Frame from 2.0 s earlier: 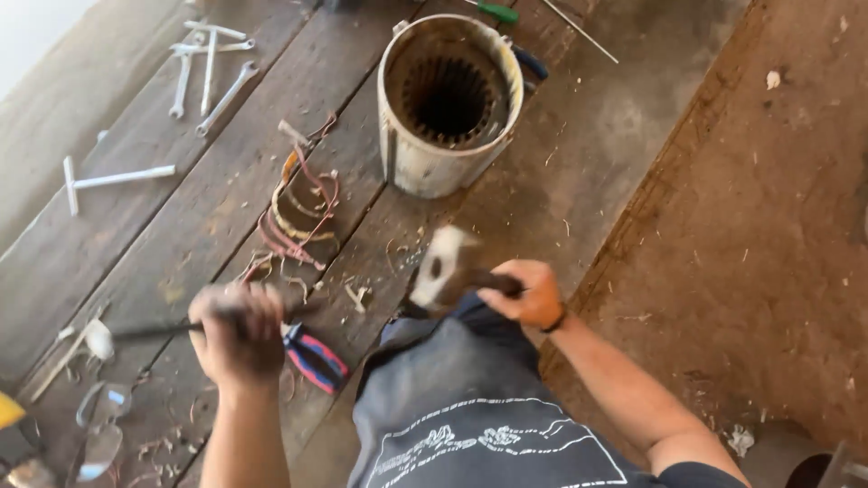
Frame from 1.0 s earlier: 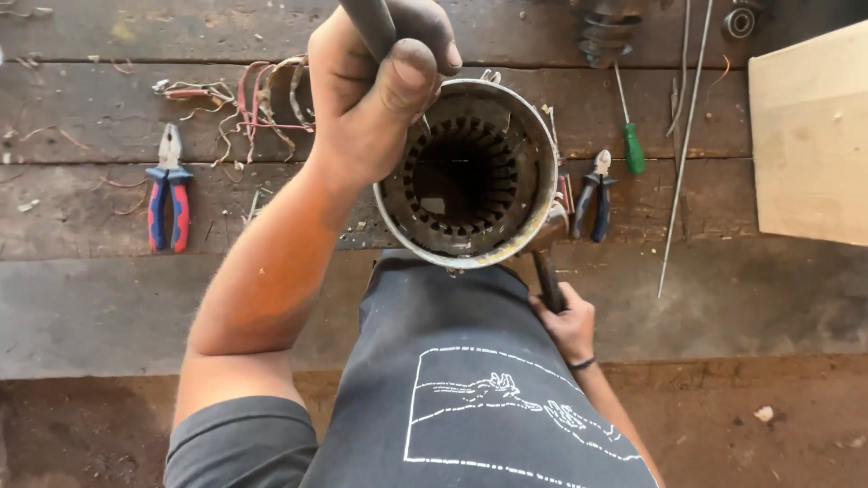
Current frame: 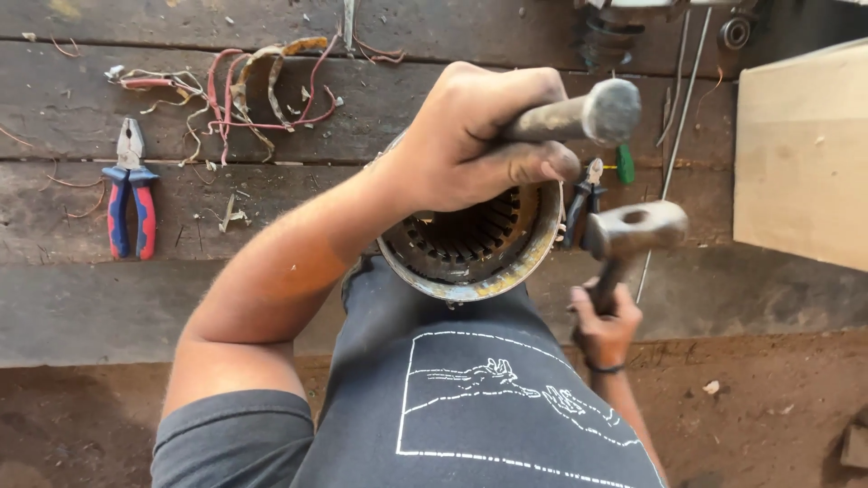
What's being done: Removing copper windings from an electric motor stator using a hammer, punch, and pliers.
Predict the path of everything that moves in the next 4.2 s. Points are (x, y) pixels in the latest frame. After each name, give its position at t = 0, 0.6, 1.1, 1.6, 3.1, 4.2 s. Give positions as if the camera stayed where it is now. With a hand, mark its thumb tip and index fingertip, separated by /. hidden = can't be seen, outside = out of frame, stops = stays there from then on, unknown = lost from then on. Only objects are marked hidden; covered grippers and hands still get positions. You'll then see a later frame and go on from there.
short-handled sledge hammer: (624, 251) (632, 248) (781, 183) outside (768, 167) hidden
steel chisel: (522, 125) (505, 95) (518, 110) (524, 120) (78, 87) (469, 121)
left hand: (573, 168)/(533, 143) (546, 139)/(532, 118) (562, 157)/(511, 139) (551, 174)/(511, 146) (93, 93)/(194, 95) (530, 160)/(487, 164)
right hand: (577, 289)/(588, 288) (593, 288)/(629, 296) (693, 286)/(722, 258) outside (709, 250)/(727, 232) (535, 262)/(531, 259)

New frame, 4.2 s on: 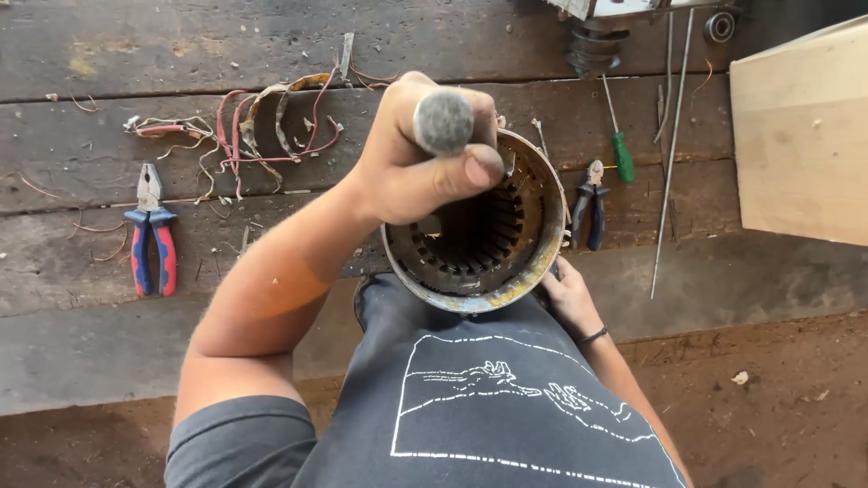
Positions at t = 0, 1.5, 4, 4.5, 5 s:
short-handled sledge hammer: hidden outside (716, 192) (618, 162) (526, 134)
steel chisel: (441, 136) (520, 118) (238, 129) (323, 135) (339, 130)
left hand: (498, 168)/(465, 174) (561, 152)/(528, 155) (292, 136)/(310, 142) (334, 136)/(337, 117) (397, 148)/(421, 107)
right hand: (535, 263)/(531, 261) (844, 243)/(846, 203) (704, 265)/(698, 237) (539, 230)/(538, 227) (560, 185)/(564, 180)

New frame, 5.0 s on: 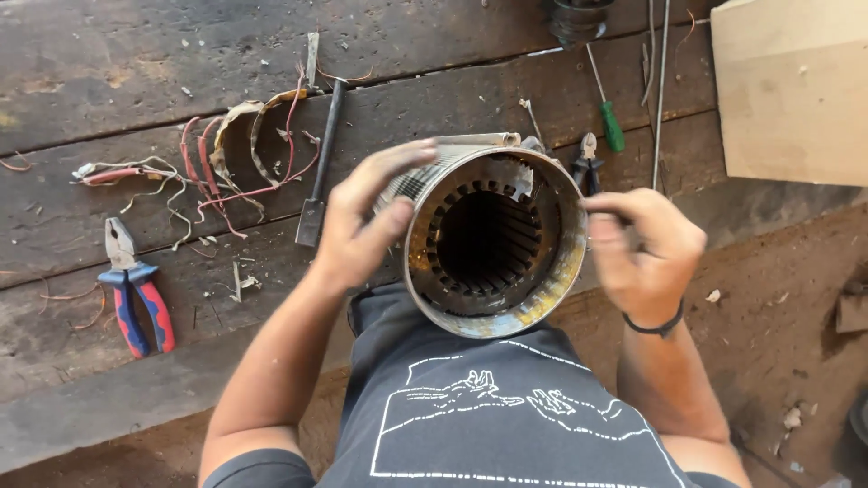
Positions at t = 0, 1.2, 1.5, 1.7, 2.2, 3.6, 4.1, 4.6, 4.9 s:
small gray piece of sandpaper: (523, 180) (517, 179) (516, 179) (469, 190) hidden (517, 181) (517, 185) (528, 177) hidden
left hand: (415, 206)/(429, 147) (428, 234)/(446, 153) (428, 273)/(437, 161) (426, 273)/(436, 163) (428, 274)/(436, 167) (434, 272)/(440, 167) (425, 297)/(433, 172) (419, 290)/(428, 179) (419, 291)/(429, 176)
right hand: (585, 208)/(586, 199) (459, 203)/(462, 205) (510, 181)/(527, 185) (467, 203)/(479, 211) (462, 214)/(472, 209) (504, 194)/(519, 210) (512, 202)/(524, 211) (523, 179)/(542, 205) (438, 217)/(455, 235)

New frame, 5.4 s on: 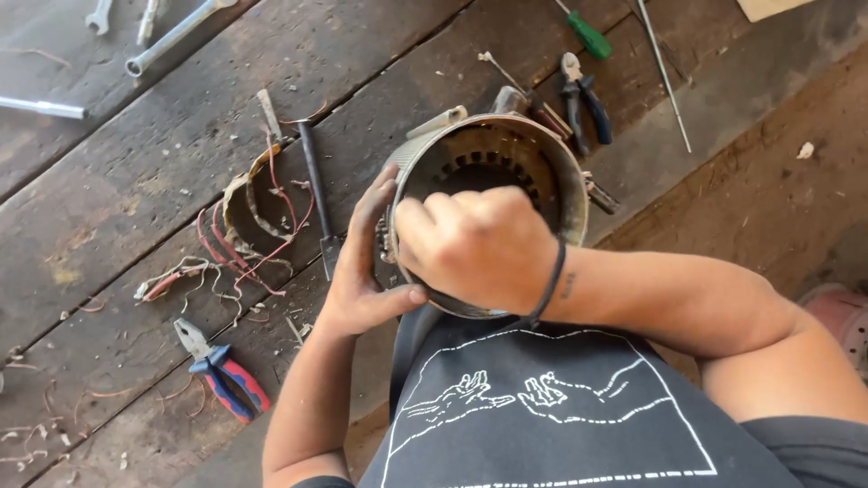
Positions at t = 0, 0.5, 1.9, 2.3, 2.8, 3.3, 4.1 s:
left hand: (424, 295)/(390, 185) (432, 300)/(391, 181) (432, 301)/(389, 189) (430, 302)/(391, 190) (425, 301)/(388, 195) (425, 301)/(388, 199) (458, 263)/(408, 211)
right hand: (412, 220)/(438, 237) (417, 240)/(442, 238) (497, 188)/(486, 160) (426, 223)/(438, 218) (422, 215)/(450, 226) (441, 210)/(463, 213) (472, 225)/(486, 225)

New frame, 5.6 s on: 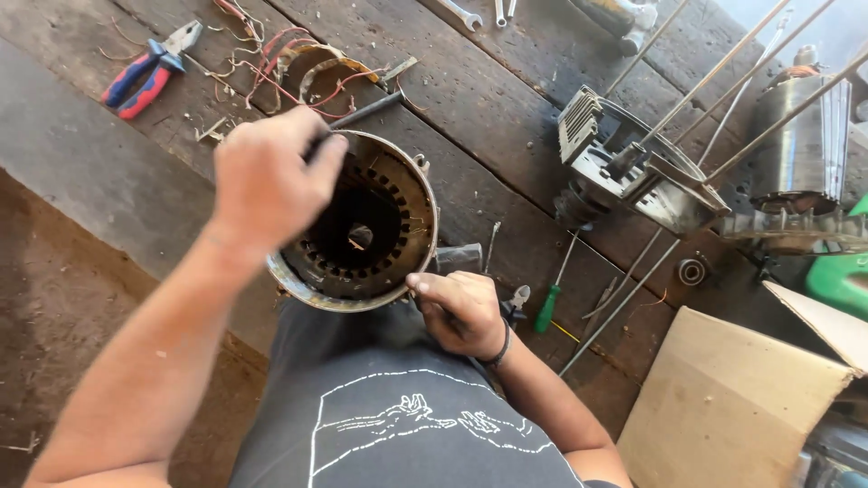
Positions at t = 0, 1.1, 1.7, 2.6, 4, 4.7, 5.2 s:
small gray piece of sandpaper: (330, 142) hidden (368, 158) (361, 148) hidden hidden hidden
left hand: (346, 152)/(329, 158) (400, 208)/(393, 220) (343, 161)/(330, 177) (358, 156)/(344, 156) (403, 198)/(389, 207) (376, 149)/(351, 156) (349, 143)/(319, 146)
right hand: (425, 301)/(415, 288) (422, 297)/(416, 286) (424, 304)/(417, 289) (421, 302)/(417, 288) (419, 301)/(416, 287) (416, 303)/(417, 288) (432, 294)/(433, 276)

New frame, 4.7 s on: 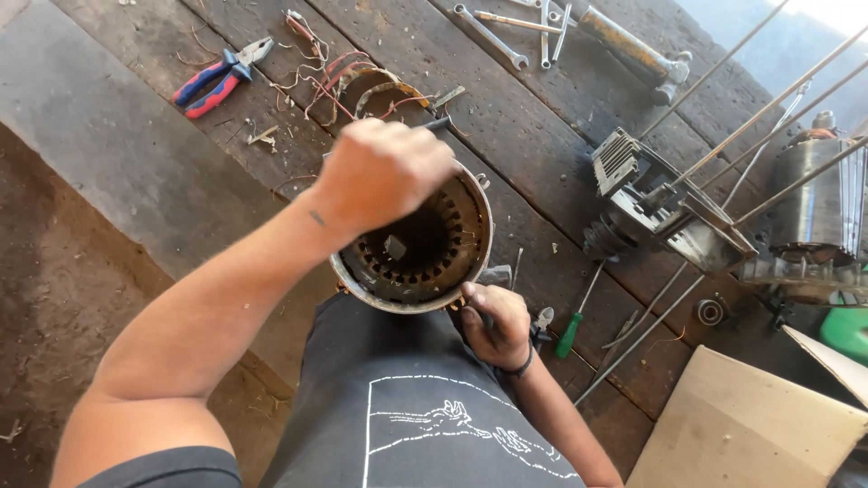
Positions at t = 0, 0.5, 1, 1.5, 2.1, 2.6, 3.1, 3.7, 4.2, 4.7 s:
left hand: (452, 162)/(428, 167) (428, 155)/(399, 155) (426, 186)/(428, 207) (431, 192)/(429, 214) (424, 161)/(400, 157) (435, 192)/(422, 204) (428, 157)/(413, 168) (442, 179)/(423, 207) (426, 151)/(402, 147) (427, 178)/(415, 162)
right hand: (464, 309)/(470, 295) (472, 305)/(477, 287) (470, 305)/(482, 284) (468, 302)/(482, 280) (470, 308)/(480, 286) (460, 309)/(475, 296) (458, 307)/(473, 299) (468, 304)/(478, 292) stops

